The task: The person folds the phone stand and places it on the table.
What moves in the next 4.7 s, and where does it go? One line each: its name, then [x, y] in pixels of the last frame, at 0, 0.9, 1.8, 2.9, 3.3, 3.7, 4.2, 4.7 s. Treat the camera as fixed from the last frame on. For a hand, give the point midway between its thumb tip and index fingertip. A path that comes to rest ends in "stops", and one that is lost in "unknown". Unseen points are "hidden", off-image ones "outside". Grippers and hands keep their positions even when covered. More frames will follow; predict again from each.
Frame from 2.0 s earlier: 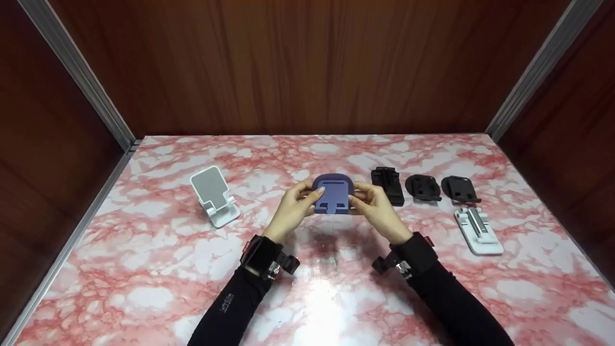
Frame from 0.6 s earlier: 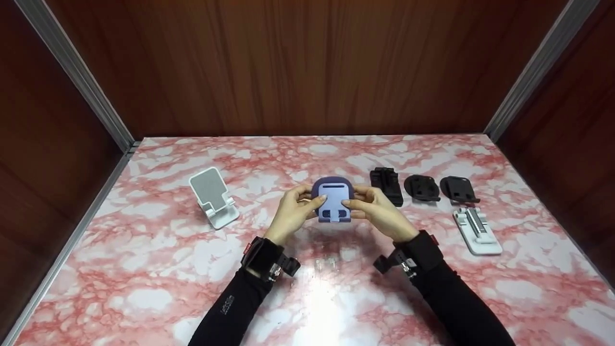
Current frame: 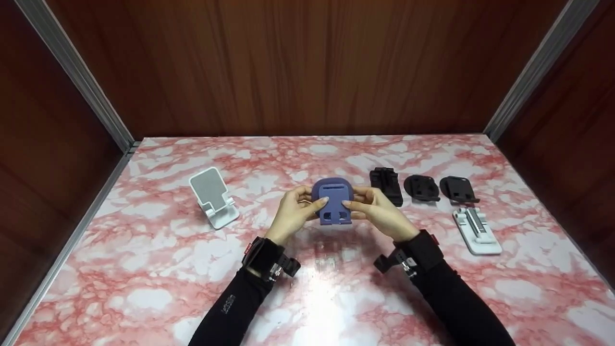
purple phone stand: [333, 201] [334, 203] [371, 216] [438, 226] stops
right hand: [344, 194] [345, 196] [383, 210] [453, 215] [454, 216] [452, 219] [448, 217] [434, 214]

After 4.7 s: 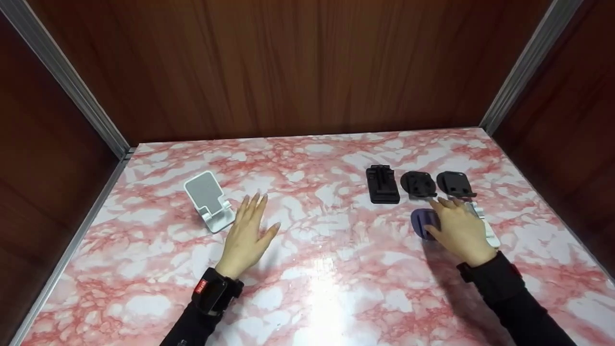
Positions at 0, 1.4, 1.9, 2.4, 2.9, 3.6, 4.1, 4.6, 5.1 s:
white phone stand with gray pad: [209, 202] [209, 202] [209, 202] [208, 202] [210, 203] [235, 202] [277, 207] [309, 202] [322, 205]
left hand: [277, 206] [188, 183] [197, 192] [202, 200] [205, 200] [229, 198] [269, 200] [301, 192] [316, 194]
right hand: [431, 210] [378, 208] [379, 208] [378, 210] [376, 211] [376, 213] [369, 213] [357, 212] [353, 209]

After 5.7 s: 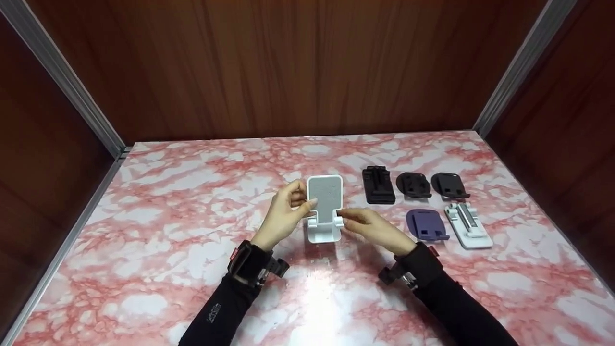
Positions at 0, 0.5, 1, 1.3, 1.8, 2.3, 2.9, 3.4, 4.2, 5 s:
left hand: [317, 198] [320, 199] [321, 199] [322, 196] [323, 189] [325, 193] [322, 191] [319, 192] [320, 196] [328, 204]

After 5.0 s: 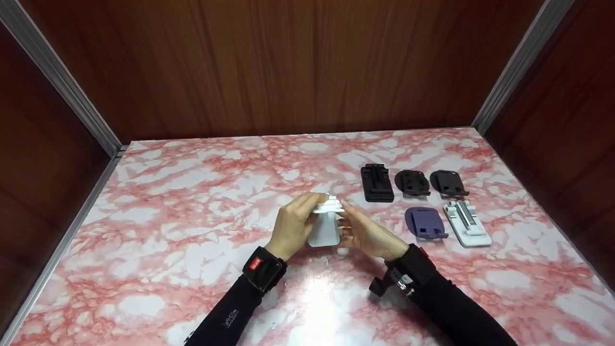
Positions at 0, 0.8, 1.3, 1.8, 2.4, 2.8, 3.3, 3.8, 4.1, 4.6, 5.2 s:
white phone stand with gray pad: [325, 218] [332, 208] [332, 208] [332, 205] [333, 201] [333, 200] [334, 199] [334, 199] [333, 200] [340, 200] [381, 215]
left hand: [326, 203] [319, 187] [323, 193] [325, 193] [325, 196] [324, 197] [325, 198] [325, 200] [325, 200] [326, 196] [288, 197]
right hand: [338, 206] [347, 199] [347, 198] [348, 200] [352, 197] [352, 198] [352, 199] [350, 201] [351, 201] [358, 201] [397, 212]

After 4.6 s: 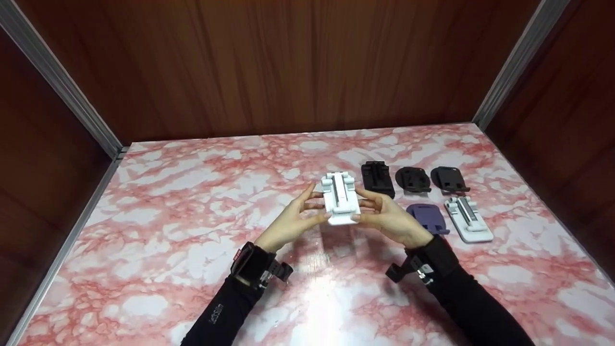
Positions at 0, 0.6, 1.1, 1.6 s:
white phone stand with gray pad: [340, 198] [382, 213] [388, 220] [388, 222]
left hand: [326, 195] [289, 196] [274, 205] [274, 206]
right hand: [359, 199] [398, 209] [404, 214] [404, 217]

